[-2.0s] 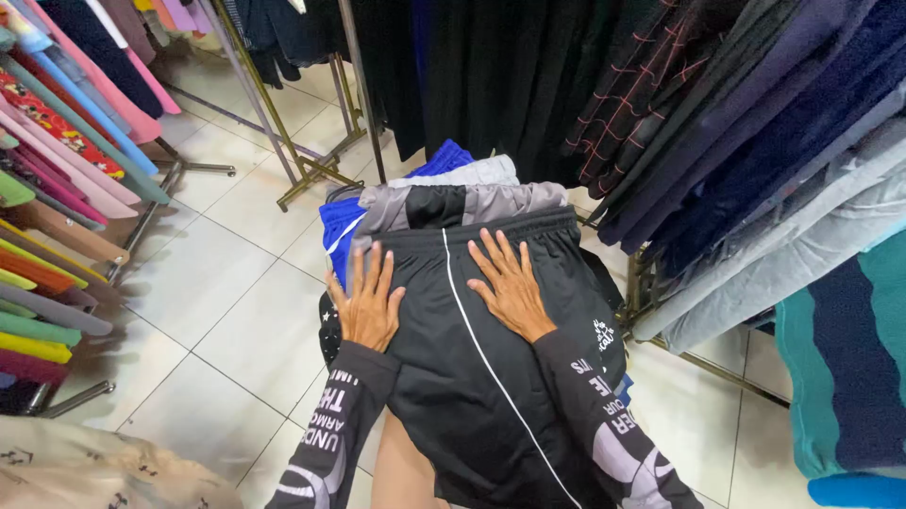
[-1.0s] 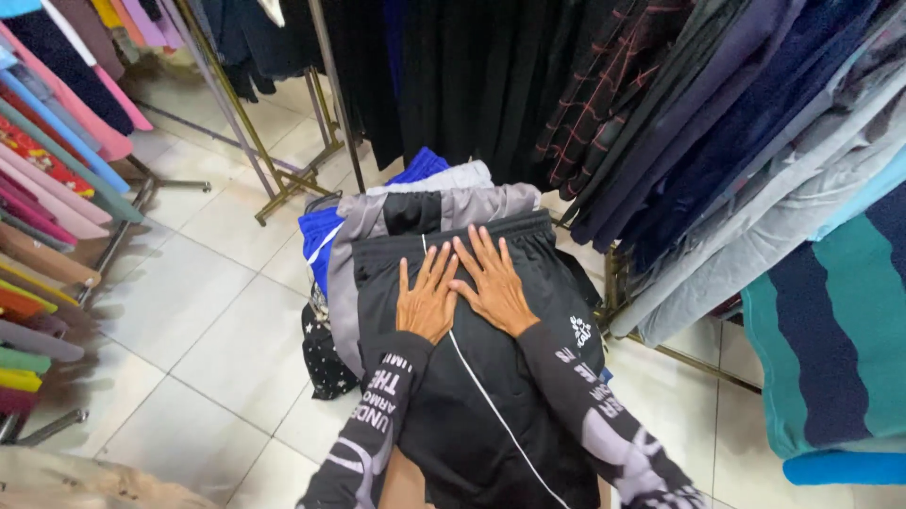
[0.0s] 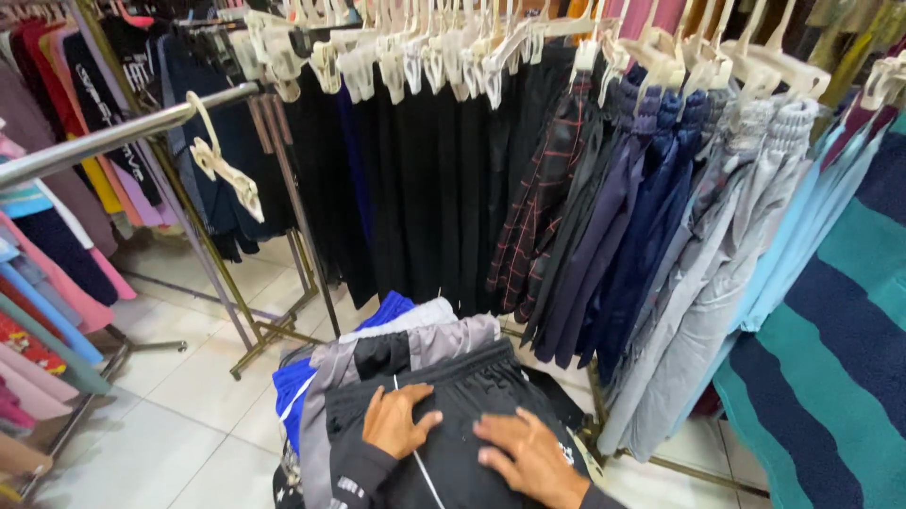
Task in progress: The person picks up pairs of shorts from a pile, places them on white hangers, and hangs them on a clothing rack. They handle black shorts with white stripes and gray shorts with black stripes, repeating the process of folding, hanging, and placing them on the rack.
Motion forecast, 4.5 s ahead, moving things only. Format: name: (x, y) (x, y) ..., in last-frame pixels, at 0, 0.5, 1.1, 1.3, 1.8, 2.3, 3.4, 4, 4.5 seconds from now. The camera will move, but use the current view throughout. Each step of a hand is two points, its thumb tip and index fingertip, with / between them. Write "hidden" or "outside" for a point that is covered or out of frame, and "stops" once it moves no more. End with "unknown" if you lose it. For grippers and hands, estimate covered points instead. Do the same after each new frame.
black shorts with white stripe: (450, 445) (450, 445) (450, 445) (450, 445) (450, 445) (450, 445) (412, 502) (400, 492) (427, 490)
white clip hanger: hidden (526, 29) (537, 41) (542, 96) (435, 353) (418, 398) (480, 385) (444, 364) (442, 367)
left hand: (434, 419)/(428, 392) (496, 132)/(489, 114) (529, 120)/(536, 99) (535, 192)/(543, 163) (309, 408)/(334, 396) (357, 432)/(355, 421) (348, 413)/(338, 398) (350, 416)/(344, 400) (345, 405)/(336, 402)
right hand: (483, 458)/(476, 432) (468, 71)/(483, 53) (533, 53)/(544, 47) (543, 112)/(556, 107) (525, 375)/(528, 348) (436, 401)/(427, 387) (400, 393)/(401, 379) (361, 385)/(365, 379) (354, 394)/(354, 383)

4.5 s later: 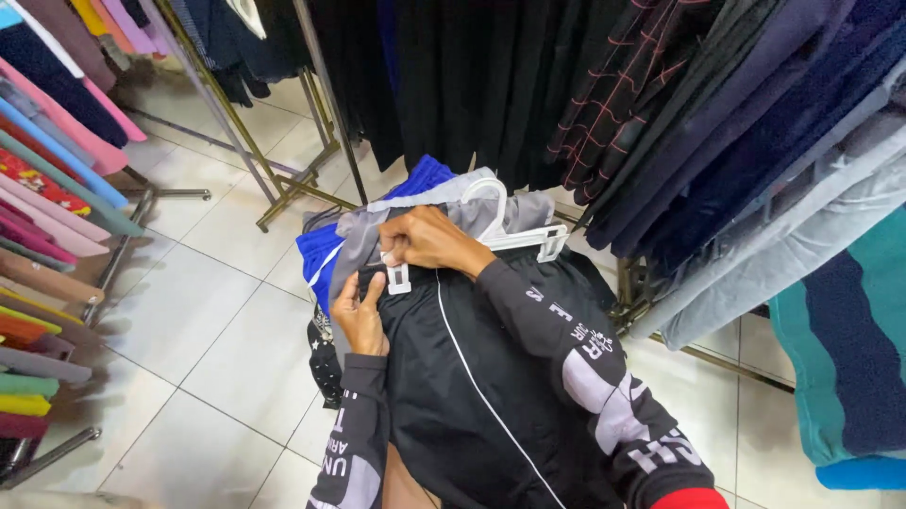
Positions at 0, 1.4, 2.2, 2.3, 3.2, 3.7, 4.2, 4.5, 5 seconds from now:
black shorts with white stripe: (488, 389) (571, 375) (585, 361) (583, 359) (583, 367) (566, 376) (553, 405) (524, 402) (524, 416)
white clip hanger: (488, 243) (465, 226) (462, 223) (463, 222) (464, 237) (461, 244) (482, 241) stops
left hand: (383, 274)/(373, 270) (541, 207)/(536, 211) (533, 204)/(532, 211) (534, 204)/(532, 211) (546, 223)/(537, 221) (551, 247)/(552, 200) (462, 251)/(448, 243) (470, 248)/(469, 256) (461, 260)/(458, 259)
right hand: (393, 264)/(392, 253) (552, 255)/(562, 226) (568, 254)/(566, 237) (569, 254)/(567, 238) (569, 234)/(568, 221) (557, 236)/(558, 221) (506, 261)/(508, 251) (489, 267)/(498, 261) (496, 266)/(500, 223)

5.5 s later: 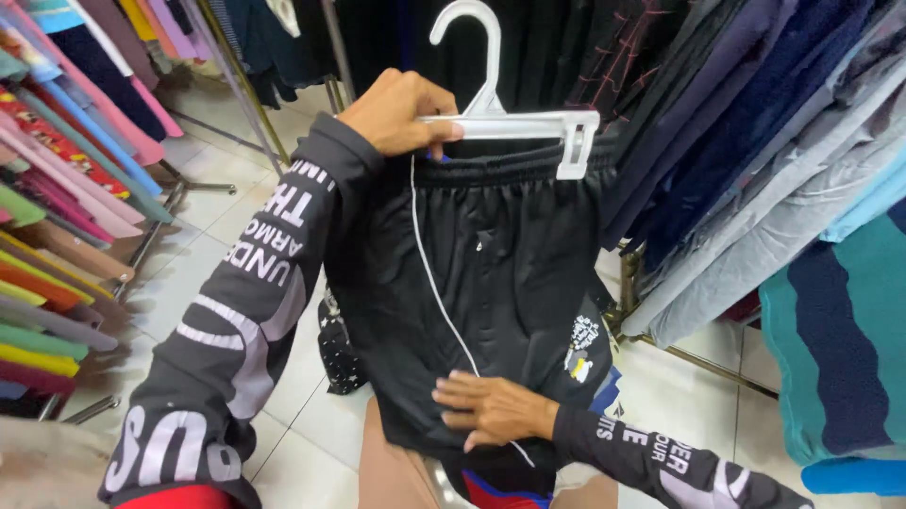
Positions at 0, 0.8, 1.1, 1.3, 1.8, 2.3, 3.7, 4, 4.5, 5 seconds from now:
black shorts with white stripe: (474, 297) (461, 310) (448, 294) (459, 281) (452, 286) (443, 314) (237, 345) (331, 354) (217, 296) (59, 323)
white clip hanger: (486, 124) (486, 115) (471, 109) (476, 111) (463, 116) (401, 149) outside (35, 249) outside outside
left hand: (451, 128)/(449, 138) (453, 114)/(443, 124) (442, 107)/(426, 125) (443, 110)/(433, 125) (429, 122)/(422, 132) (362, 158)/(356, 134) (11, 382)/(38, 251) (140, 234)/(92, 206) (82, 337)/outside (64, 316)/outside
right hand: (467, 449)/(446, 417) (449, 290)/(429, 240) (498, 427)/(465, 373) (424, 377)/(399, 321) (441, 378)/(427, 347) (482, 186)/(495, 173) (276, 311)/(267, 286) (168, 324)/(127, 267) (31, 269)/outside outside

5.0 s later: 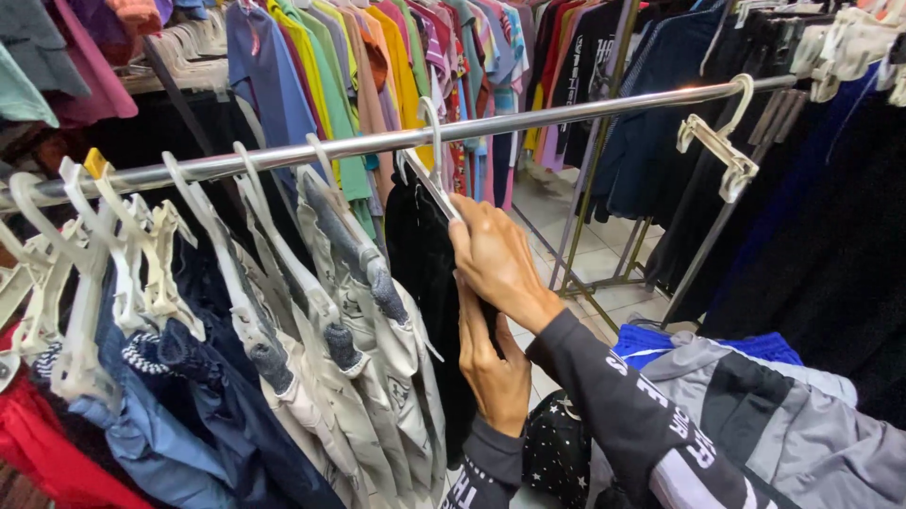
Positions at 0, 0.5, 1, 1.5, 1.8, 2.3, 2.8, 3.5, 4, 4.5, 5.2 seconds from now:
black shorts with white stripe: (429, 304) (417, 295) (397, 386) stops
white clip hanger: (436, 195) (400, 209) (388, 221) hidden hidden hidden hidden hidden hidden hidden hidden
left hand: (505, 318)/(468, 285) (474, 328)/(441, 293) (471, 371)/(439, 349) (630, 461)/(635, 435) outside/(635, 481) outside (678, 500)/(685, 479) (693, 410)/(700, 391) (726, 478)/(759, 460) (693, 424)/(712, 426) (666, 400)/(691, 407)
right hand: (459, 226)/(454, 198) (426, 240)/(421, 217) (469, 288)/(476, 244) outside outside outside outside outside/(870, 504) (748, 480)/(774, 448) outside outside

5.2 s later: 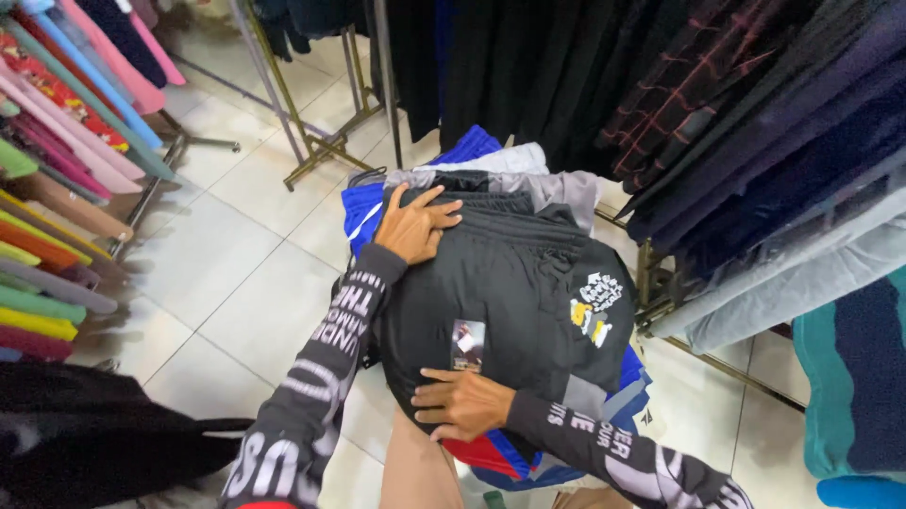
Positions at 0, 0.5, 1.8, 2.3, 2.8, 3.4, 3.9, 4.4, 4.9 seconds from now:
left hand: (435, 230)/(458, 223) (506, 260)/(529, 240) (461, 261)/(449, 227) (446, 303)/(413, 269) (442, 265)/(455, 233) (456, 273)/(458, 238) (458, 271)/(459, 235) (457, 273)/(457, 235) (455, 173)/(462, 160)
right hand: (433, 439)/(420, 414) (477, 384)/(467, 341) (502, 300)/(495, 274) (438, 284)/(426, 251) (452, 305)/(443, 269) (499, 285)/(487, 252) (498, 346)/(490, 303) (506, 382)/(496, 362) (503, 144)/(491, 118)

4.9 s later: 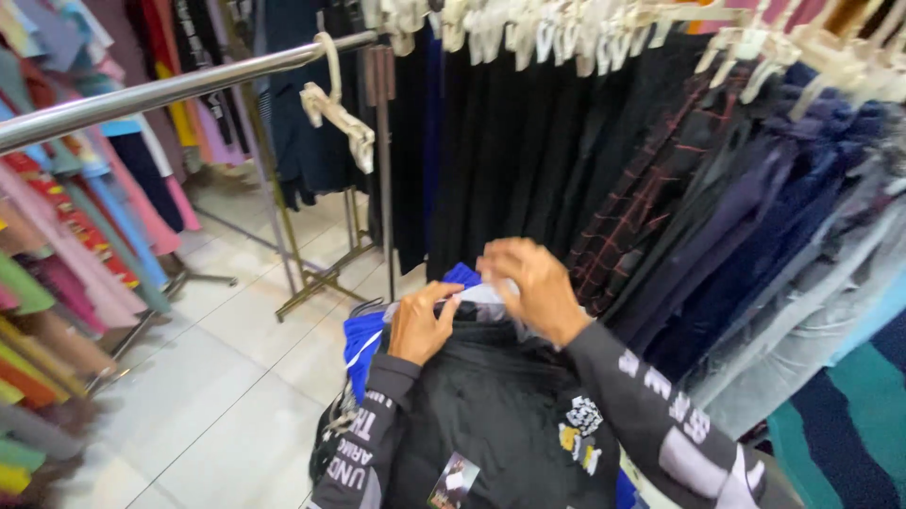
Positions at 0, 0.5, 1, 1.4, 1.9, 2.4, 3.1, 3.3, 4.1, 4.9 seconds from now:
black shorts with red and blue panel: (481, 431) (481, 431) (481, 431) (481, 431) (481, 431) (481, 431) (506, 486) (503, 481) (490, 477) (496, 484)
cream clip hanger: hidden outside outside (688, 97) (526, 361) (519, 439) (529, 438) (528, 432) (527, 350) (509, 345)
left hand: (454, 301)/(460, 290) (581, 140)/(581, 113) (639, 76)/(637, 55) (553, 163)/(578, 174) (449, 370)/(451, 358) (451, 449)/(455, 433) (429, 370)/(423, 356) (421, 358)/(420, 347) (428, 356)/(427, 345) (421, 351)/(414, 340)
right hand: (493, 279)/(483, 260) (615, 29)/(635, 7) outside (715, 130)/(735, 126) (590, 357)/(591, 339) (474, 429)/(469, 406) (490, 401)/(487, 387) (487, 397)/(485, 383) (460, 331)/(468, 327) (443, 344)/(441, 329)

